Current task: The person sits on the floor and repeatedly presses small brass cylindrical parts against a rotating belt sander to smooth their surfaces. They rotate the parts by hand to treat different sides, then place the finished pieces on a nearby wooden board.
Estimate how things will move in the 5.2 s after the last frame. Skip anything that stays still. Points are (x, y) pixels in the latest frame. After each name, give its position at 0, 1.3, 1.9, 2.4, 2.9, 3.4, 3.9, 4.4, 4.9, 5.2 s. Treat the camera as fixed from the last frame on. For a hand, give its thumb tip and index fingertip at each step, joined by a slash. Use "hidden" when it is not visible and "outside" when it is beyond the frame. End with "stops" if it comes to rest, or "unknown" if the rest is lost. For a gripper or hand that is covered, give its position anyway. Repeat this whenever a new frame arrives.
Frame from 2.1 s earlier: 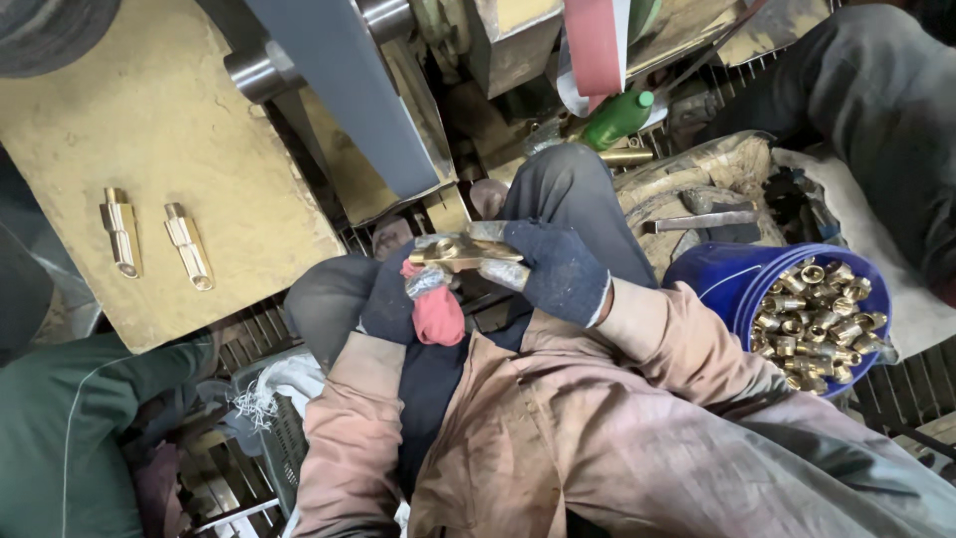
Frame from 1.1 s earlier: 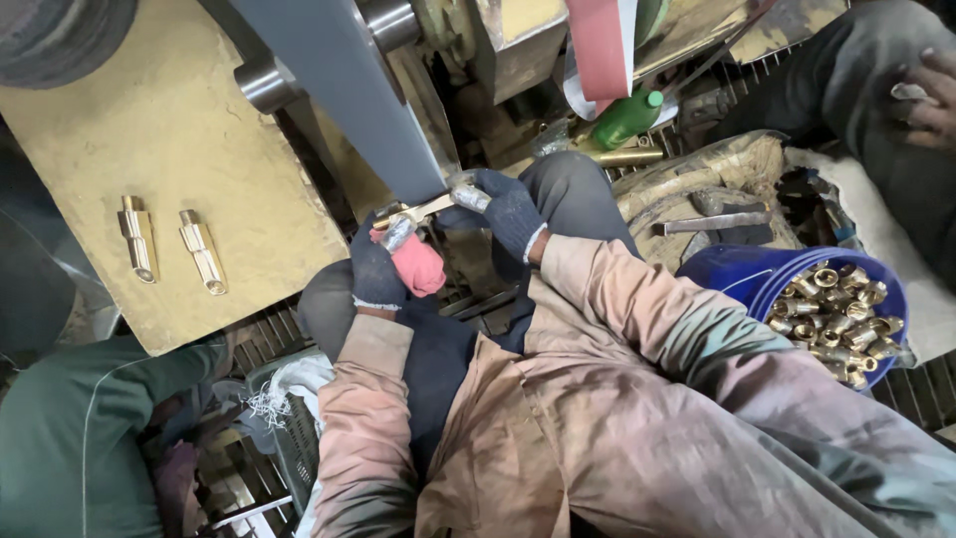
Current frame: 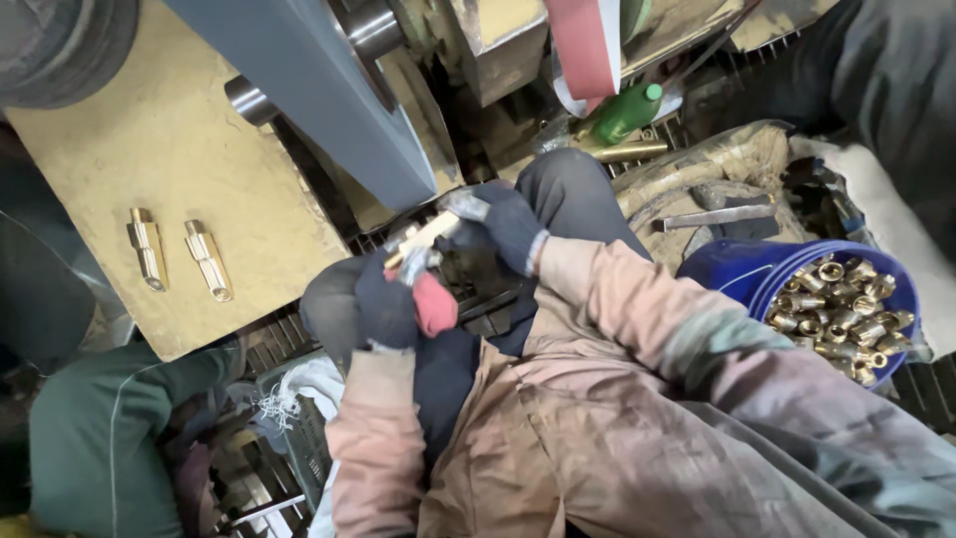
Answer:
brass cylindrical fitting: (423, 239) (483, 308) (437, 205) (433, 202) (439, 202) (450, 219) (407, 240) (402, 222) stops
pink cloth: (433, 303) (455, 371) (420, 275) (421, 262) (436, 252) (434, 282) (390, 305) (397, 281) (417, 273) (429, 281)
left hand: (410, 250)/(407, 237) (426, 327)/(415, 304) (390, 229)/(398, 230) (394, 222)/(407, 226) (412, 211)/(427, 213) (414, 228)/(432, 228) (353, 267)/(370, 255) (347, 242)/(371, 241) (391, 248)/(383, 230) (408, 243)/(398, 228)
right hand: (459, 203)/(455, 217) (528, 318)/(491, 287) (464, 205)/(450, 181) (455, 200)/(449, 174) (446, 212)/(452, 176) (459, 238)/(473, 208) (446, 236)/(436, 238) (432, 206)/(419, 213) (411, 236)/(406, 219) (422, 208)/(399, 213)

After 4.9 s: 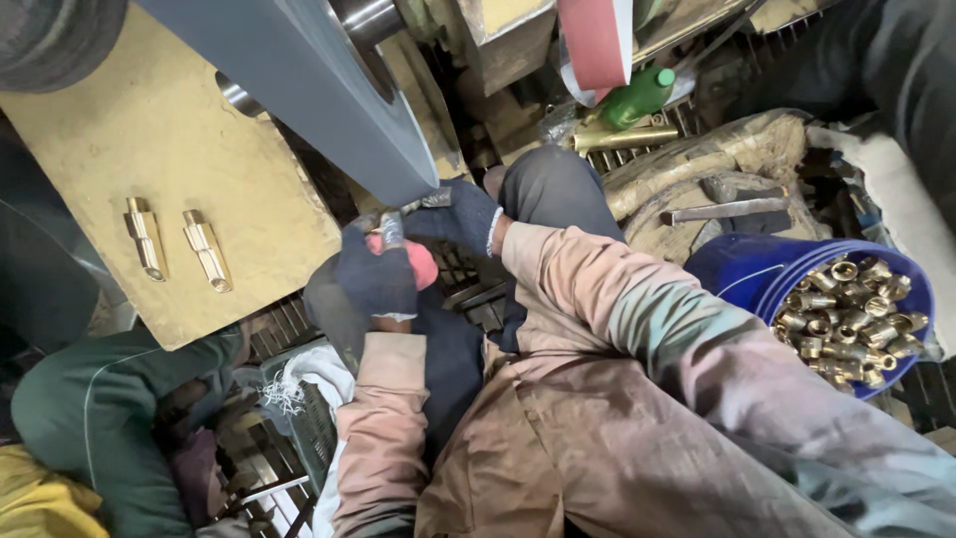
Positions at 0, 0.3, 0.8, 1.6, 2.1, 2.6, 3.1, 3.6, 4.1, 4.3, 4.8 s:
brass cylindrical fitting: (400, 212) (400, 216) (467, 292) (481, 306) (439, 210) (437, 192) (431, 191) (483, 296) (476, 222) (470, 196) (461, 190)
pink cloth: (418, 265) (430, 273) (459, 364) (462, 370) (420, 289) (426, 267) (425, 261) (459, 356) (446, 287) (448, 257) (449, 250)
left hand: (392, 239)/(383, 221) (409, 234)/(399, 219) (430, 341)/(422, 318) (430, 340)/(428, 311) (401, 250)/(406, 223) (395, 219)/(403, 225) (409, 219)/(416, 223) (421, 313)/(427, 310) (436, 243)/(441, 236) (430, 208)/(442, 208) (427, 205)/(434, 197)
right hand: (413, 227)/(407, 209) (423, 198)/(400, 203) (512, 275)/(482, 238) (516, 311)/(487, 272) (466, 207)/(452, 188) (459, 183)/(453, 173) (454, 176)/(447, 172) (524, 308)/(495, 263) (505, 241)/(494, 193) (493, 213)/(489, 181) (476, 201)/(472, 169)

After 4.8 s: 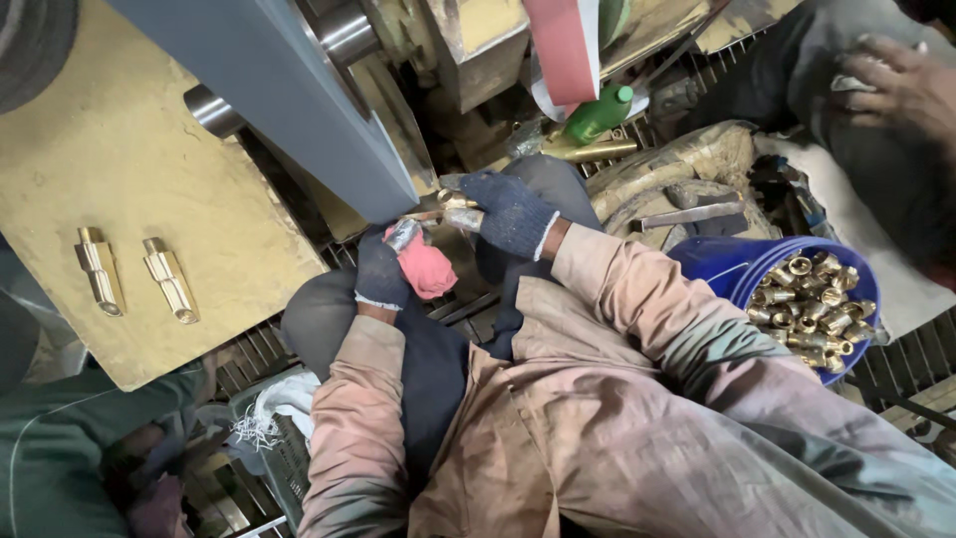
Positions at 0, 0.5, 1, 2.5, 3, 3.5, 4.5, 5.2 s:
brass cylindrical fitting: (436, 206) (438, 203) (425, 204) (442, 199) (441, 201) (502, 308) (470, 285) (413, 208)
pink cloth: (426, 267) (428, 265) (419, 264) (435, 261) (430, 266) (461, 359) (435, 351) (408, 285)
left hand: (402, 223)/(409, 215) (405, 221)/(411, 211) (402, 224)/(408, 213) (409, 224)/(413, 212) (409, 218)/(417, 215) (462, 321)/(461, 290) (422, 313)/(417, 284) (410, 251)/(408, 230)
right hand: (454, 216)/(448, 185) (454, 211)/(447, 176) (439, 209)/(437, 180) (458, 198)/(458, 181) (463, 201)/(457, 178) (539, 340)/(518, 283) (508, 299)/(486, 252) (434, 199)/(431, 189)

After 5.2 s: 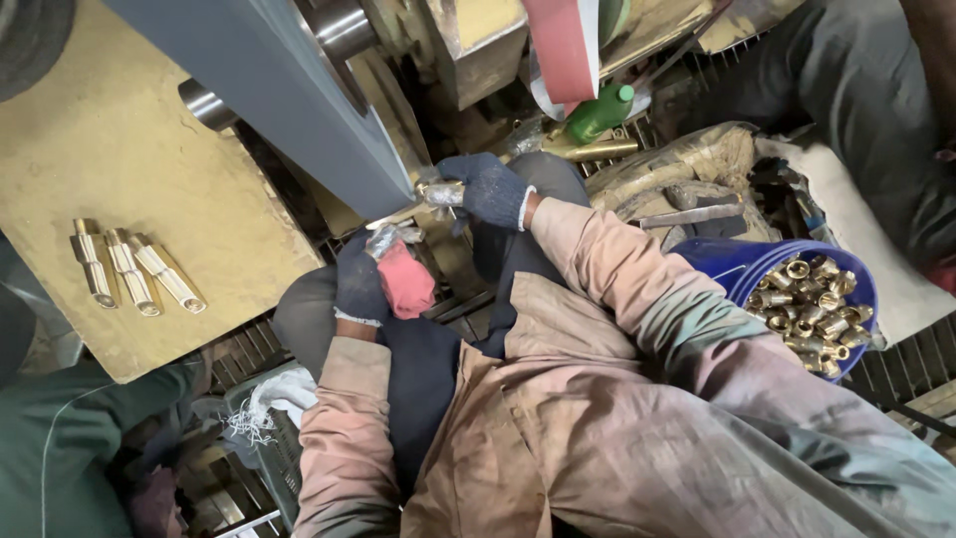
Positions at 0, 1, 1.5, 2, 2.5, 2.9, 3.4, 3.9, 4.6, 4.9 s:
brass cylindrical fitting: (411, 205) (418, 242) (419, 245) (425, 255) (447, 322) (429, 339) (239, 442) (372, 453) (382, 427) hidden
pink cloth: (405, 282) (410, 281) (411, 280) (417, 300) (428, 345) (414, 373) (290, 457) (398, 468) (305, 405) (247, 321)
left hand: (407, 248)/(405, 226) (396, 239)/(400, 225) (402, 238)/(399, 220) (417, 261)/(406, 232) (464, 332)/(437, 293) (446, 350)/(416, 324) (245, 445)/(228, 446) (356, 448)/(375, 445) (256, 389)/(257, 388) (202, 293)/(183, 297)
right hand: (431, 196)/(428, 186) (427, 271)/(422, 237) (439, 261)/(422, 246) (447, 287)/(439, 268) (461, 337)/(442, 323) (445, 336)/(412, 312) (457, 280)/(437, 261) stops

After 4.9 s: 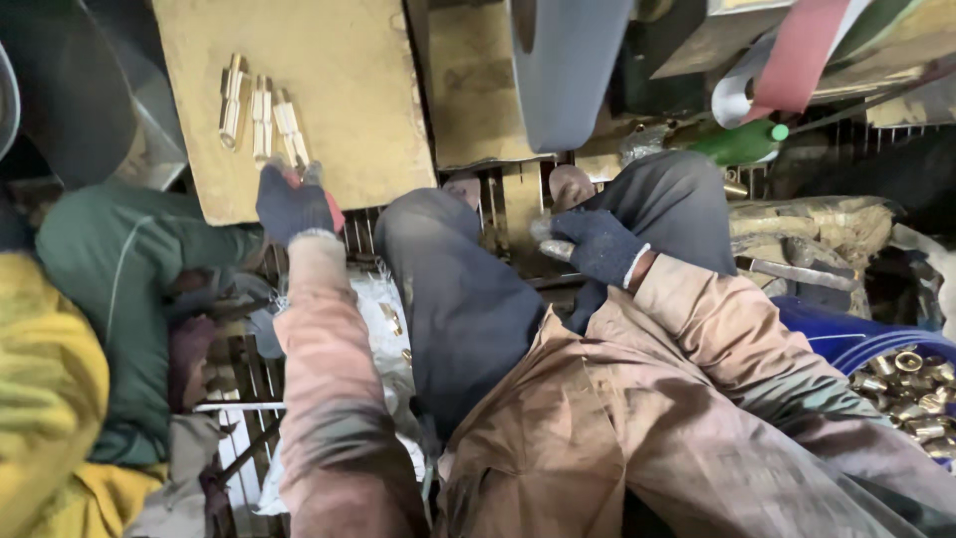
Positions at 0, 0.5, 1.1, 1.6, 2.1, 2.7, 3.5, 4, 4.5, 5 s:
brass cylindrical fitting: (290, 130) (295, 124) (360, 229) (538, 282) (587, 264) (575, 170) (562, 160) stops
pink cloth: (332, 214) (359, 251) (394, 298) (506, 331) (509, 331) (496, 244) (495, 231) (496, 231) (498, 231) (510, 227)
left hand: (304, 171)/(286, 168) (294, 148)/(287, 147) (368, 248)/(376, 233) (516, 294)/(509, 259) (520, 286)/(522, 246) (515, 191)/(516, 181) (503, 180)/(501, 183) (503, 174)/(500, 180) (501, 177)/(501, 180) (522, 196)/(523, 195)
right hand: (546, 247)/(541, 227) (543, 250)/(546, 238) (546, 246)/(536, 229) (562, 315)/(517, 268) (603, 277)/(584, 234) (601, 169)/(588, 150) (584, 150)/(574, 142) (590, 145)/(582, 137) (591, 146)/(580, 140) (581, 158)/(595, 150)

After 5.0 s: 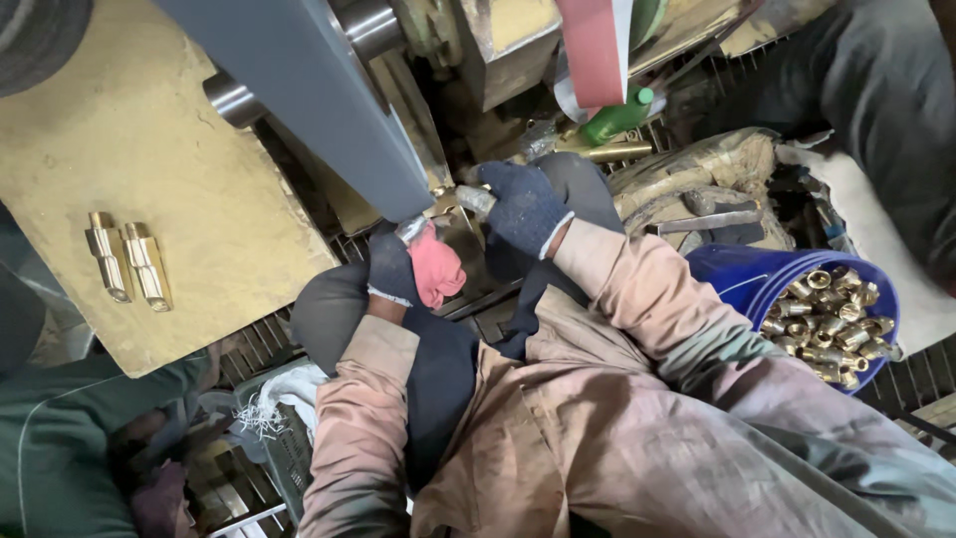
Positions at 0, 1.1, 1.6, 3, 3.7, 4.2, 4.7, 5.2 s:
brass cylindrical fitting: (444, 202) (414, 230) (410, 215) (474, 270) (485, 322) (447, 236) (429, 204) (434, 203)
pink cloth: (435, 267) (397, 295) (405, 278) (461, 351) (456, 370) (417, 314) (409, 277) (420, 265)
left hand: (434, 234)/(436, 233) (396, 249)/(397, 237) (398, 239)/(397, 224) (465, 315)/(448, 274) (454, 338)/(445, 303) (414, 273)/(404, 245) (413, 242)/(409, 222) (429, 238)/(428, 223)
right hand: (461, 195)/(474, 180) (450, 225)/(445, 201) (453, 193)/(439, 186) (497, 270)/(465, 236) (515, 306)/(486, 301) (479, 240)/(455, 210) (452, 210)/(438, 182) (445, 218)/(441, 175)

